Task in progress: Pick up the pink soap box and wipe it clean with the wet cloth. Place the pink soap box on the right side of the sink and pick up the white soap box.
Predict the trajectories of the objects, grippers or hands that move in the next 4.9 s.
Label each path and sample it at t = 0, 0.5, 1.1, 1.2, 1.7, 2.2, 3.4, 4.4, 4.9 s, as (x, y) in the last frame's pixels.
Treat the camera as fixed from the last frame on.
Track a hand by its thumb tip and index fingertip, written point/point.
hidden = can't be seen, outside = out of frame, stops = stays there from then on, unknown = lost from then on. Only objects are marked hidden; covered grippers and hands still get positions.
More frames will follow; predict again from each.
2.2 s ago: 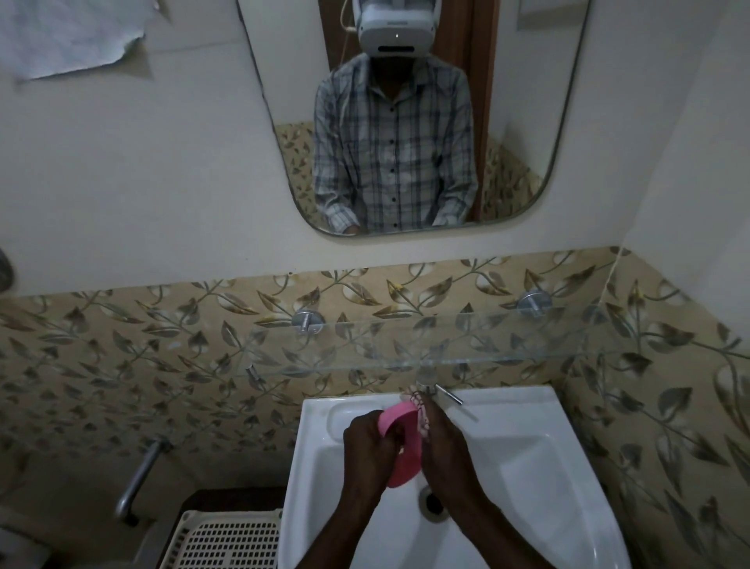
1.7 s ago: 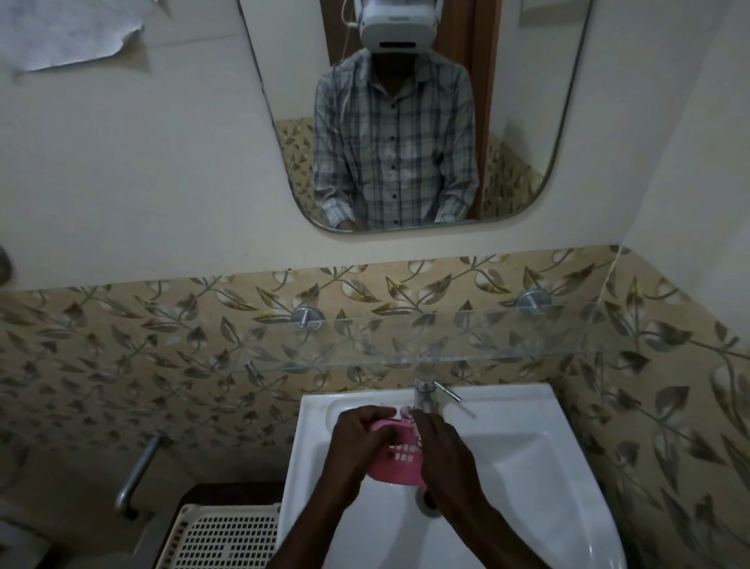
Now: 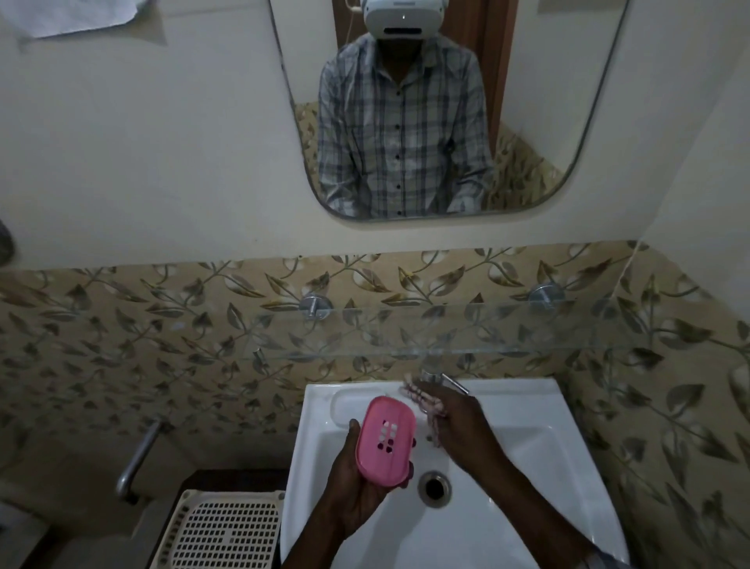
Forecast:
pink perforated soap box half: (386, 441) (391, 434) (383, 423) (380, 420) (380, 416) (403, 412) (486, 401) (480, 403) (480, 403)
white soap box half with printed label: (353, 407) (353, 407) (353, 407) (353, 407) (353, 407) (353, 407) (353, 407) (377, 433) (381, 459)
pink checked cloth: (424, 401) (409, 399) (396, 412) (394, 427) (395, 403) (487, 444) (527, 435) (506, 449) (506, 468)
left hand: (359, 421)/(400, 430) (363, 416)/(399, 425) (362, 408)/(394, 410) (361, 408)/(387, 410) (368, 405)/(395, 408) (407, 407)/(418, 404) (466, 438)/(476, 422) (368, 456)/(371, 401) (384, 512)/(415, 469)
right hand: (432, 411)/(414, 390) (405, 406)/(397, 387) (401, 416)/(395, 405) (403, 441)/(395, 423) (393, 413)/(383, 407) (501, 438)/(490, 420) (531, 436)/(530, 416) (509, 452)/(504, 428) (513, 473)/(510, 455)

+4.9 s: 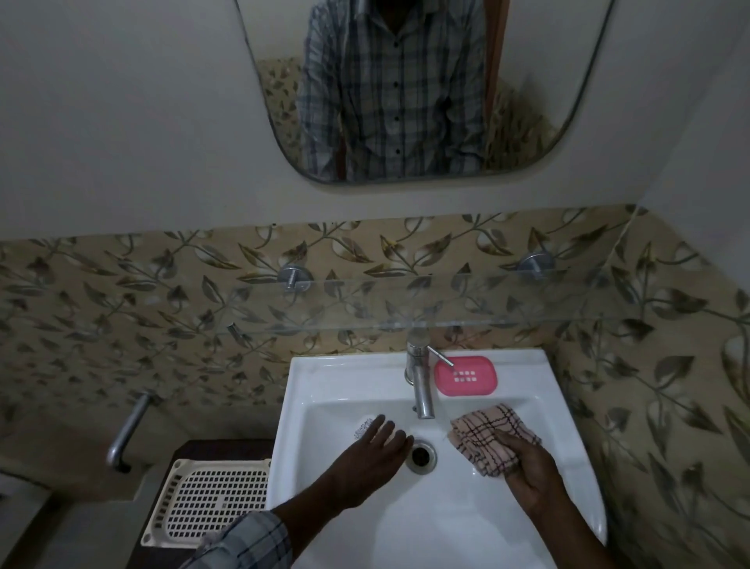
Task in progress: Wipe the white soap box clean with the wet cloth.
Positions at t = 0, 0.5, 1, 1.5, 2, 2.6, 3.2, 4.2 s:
white soap box half with printed label: (368, 429) (391, 437) (383, 423) (380, 432) (371, 454) (380, 404) (377, 424) (383, 418)
pink checked cloth: (490, 438) (474, 457) (403, 441) (426, 410) (393, 426) (402, 449) (392, 435) (403, 429)
left hand: (368, 481)/(400, 439) (394, 457)/(384, 400) (372, 393)/(403, 402) (357, 389)/(394, 421) (378, 401)/(401, 428) (363, 381)/(387, 381) (351, 372)/(390, 409) (337, 372)/(391, 399)
right hand: (496, 443)/(495, 425) (471, 461)/(472, 441) (397, 444)/(390, 421) (436, 414)/(431, 394) (406, 445)/(383, 432) (394, 431)/(379, 432) (395, 447)/(378, 424) (394, 456)/(385, 404)

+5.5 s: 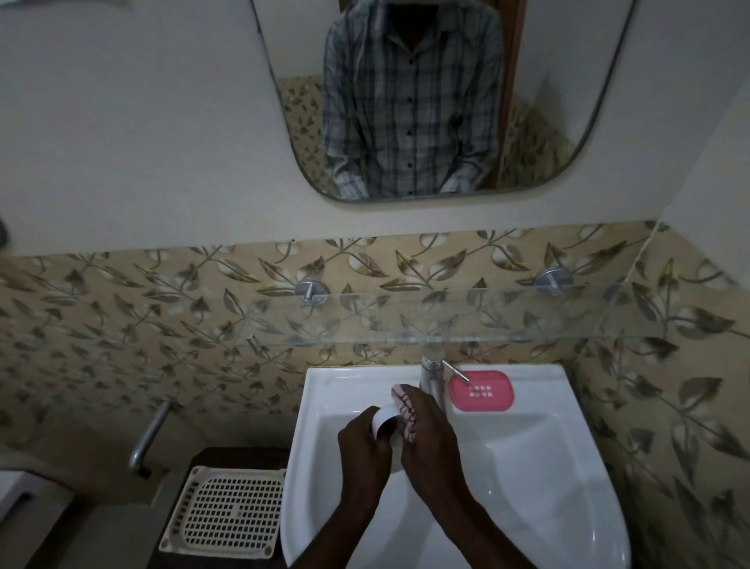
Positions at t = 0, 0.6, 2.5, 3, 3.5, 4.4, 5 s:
white soap box half with printed label: (387, 425) (389, 410) (387, 421) (375, 416) (398, 473) (388, 408) (315, 397)
pink checked cloth: (405, 412) (433, 394) (420, 420) (400, 427) (395, 398) (427, 425) (384, 402)
left hand: (383, 418)/(392, 430) (394, 408)/(361, 375) (382, 402)/(408, 405) (350, 399)/(405, 409) (376, 409)/(405, 413) (367, 396)/(370, 394) (301, 399)/(302, 392)
right hand: (409, 422)/(399, 389) (432, 409)/(427, 379) (420, 439)/(416, 393) (378, 454)/(381, 413) (387, 397)/(375, 400) (404, 421)/(414, 401) (387, 387)/(383, 387)

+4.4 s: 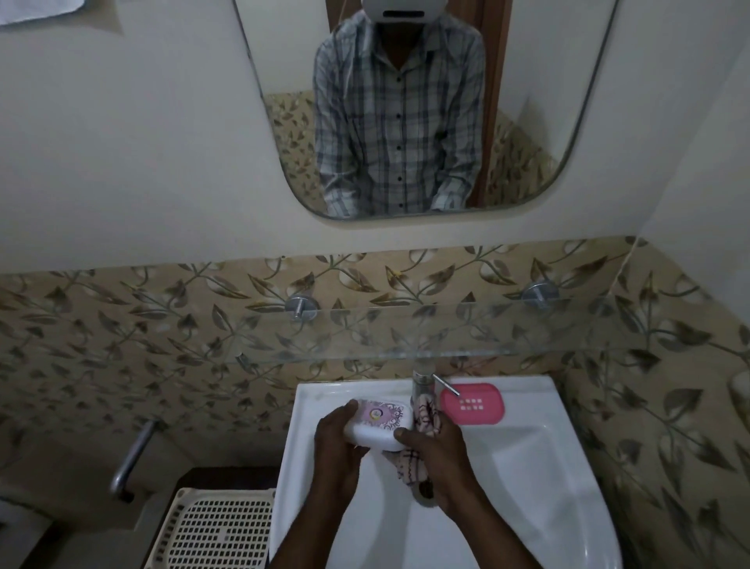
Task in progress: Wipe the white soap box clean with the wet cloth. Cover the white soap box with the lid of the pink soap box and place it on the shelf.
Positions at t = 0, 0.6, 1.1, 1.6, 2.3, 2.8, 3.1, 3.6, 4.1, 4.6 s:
pink perforated soap box half: (472, 404) (472, 404) (472, 404) (472, 404) (472, 404) (495, 432) (448, 432) (422, 406) (427, 421) (422, 424)
white soap box half with printed label: (380, 424) (306, 414) (316, 428) (365, 410) (359, 433) (356, 432) (398, 422) (400, 406) (407, 420) (406, 424)
pink checked cloth: (420, 440) (374, 417) (356, 392) (364, 394) stops
left hand: (358, 412)/(362, 409) (291, 416)/(293, 408) (304, 425)/(305, 418) (349, 401)/(359, 398) (354, 414)/(359, 421) (367, 420)/(366, 423) (415, 418)/(409, 415) (419, 400)/(420, 390) (424, 418)/(421, 396) (418, 414)/(418, 395)
right hand: (396, 437)/(406, 416) (378, 402)/(375, 401) (362, 400)/(360, 390) (388, 403)/(385, 399) (480, 410)/(487, 426) (504, 424)/(509, 427) (453, 411)/(456, 412) (429, 397)/(424, 383) (423, 419)/(420, 403) (416, 424)/(414, 406)

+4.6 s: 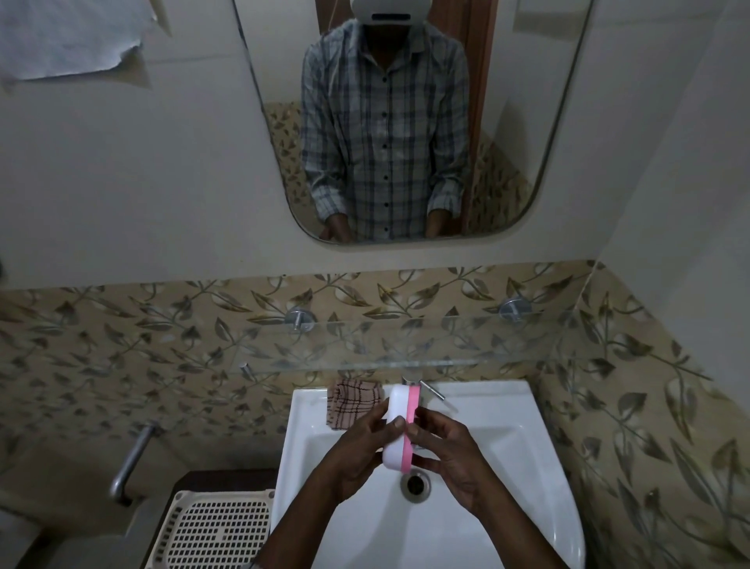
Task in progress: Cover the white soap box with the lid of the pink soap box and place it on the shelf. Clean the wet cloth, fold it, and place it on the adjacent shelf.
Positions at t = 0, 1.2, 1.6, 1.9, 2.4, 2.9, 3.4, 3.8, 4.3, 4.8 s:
pink perforated soap box half: (410, 427) (402, 446) (411, 348) stops
white soap box half with printed label: (396, 427) (402, 437) (410, 328) stops
pink checked cloth: (353, 402) (353, 402) (353, 402) (353, 402) (353, 402) (358, 400) (364, 424) (380, 422) (374, 429) (374, 441)
left hand: (407, 418)/(406, 400) (376, 435)/(377, 428) (386, 331)/(381, 333) (392, 324)/(382, 338) (345, 352)/(355, 377) (358, 412)/(328, 410) (376, 427)/(380, 421) (386, 455)/(389, 415) (376, 437)/(385, 422) (359, 428)/(361, 415)
right hand: (405, 427)/(403, 411) (429, 432)/(422, 431) (436, 326)/(438, 325) (436, 317)/(444, 325) (456, 327)/(453, 342) (382, 425)/(384, 442) (375, 407)/(370, 425) (375, 418)/(362, 426) (387, 413)/(380, 413) (391, 434)/(386, 429)

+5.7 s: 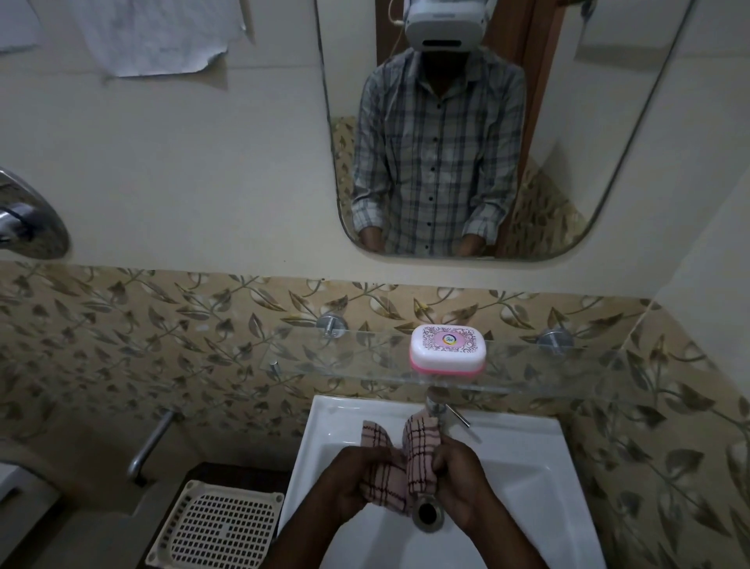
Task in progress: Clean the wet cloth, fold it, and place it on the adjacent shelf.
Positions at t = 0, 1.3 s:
pink checked cloth: (401, 465) (386, 476)
left hand: (396, 461)/(406, 464) (329, 443)/(337, 458)
right hand: (430, 465)/(407, 446) (440, 441)/(426, 454)

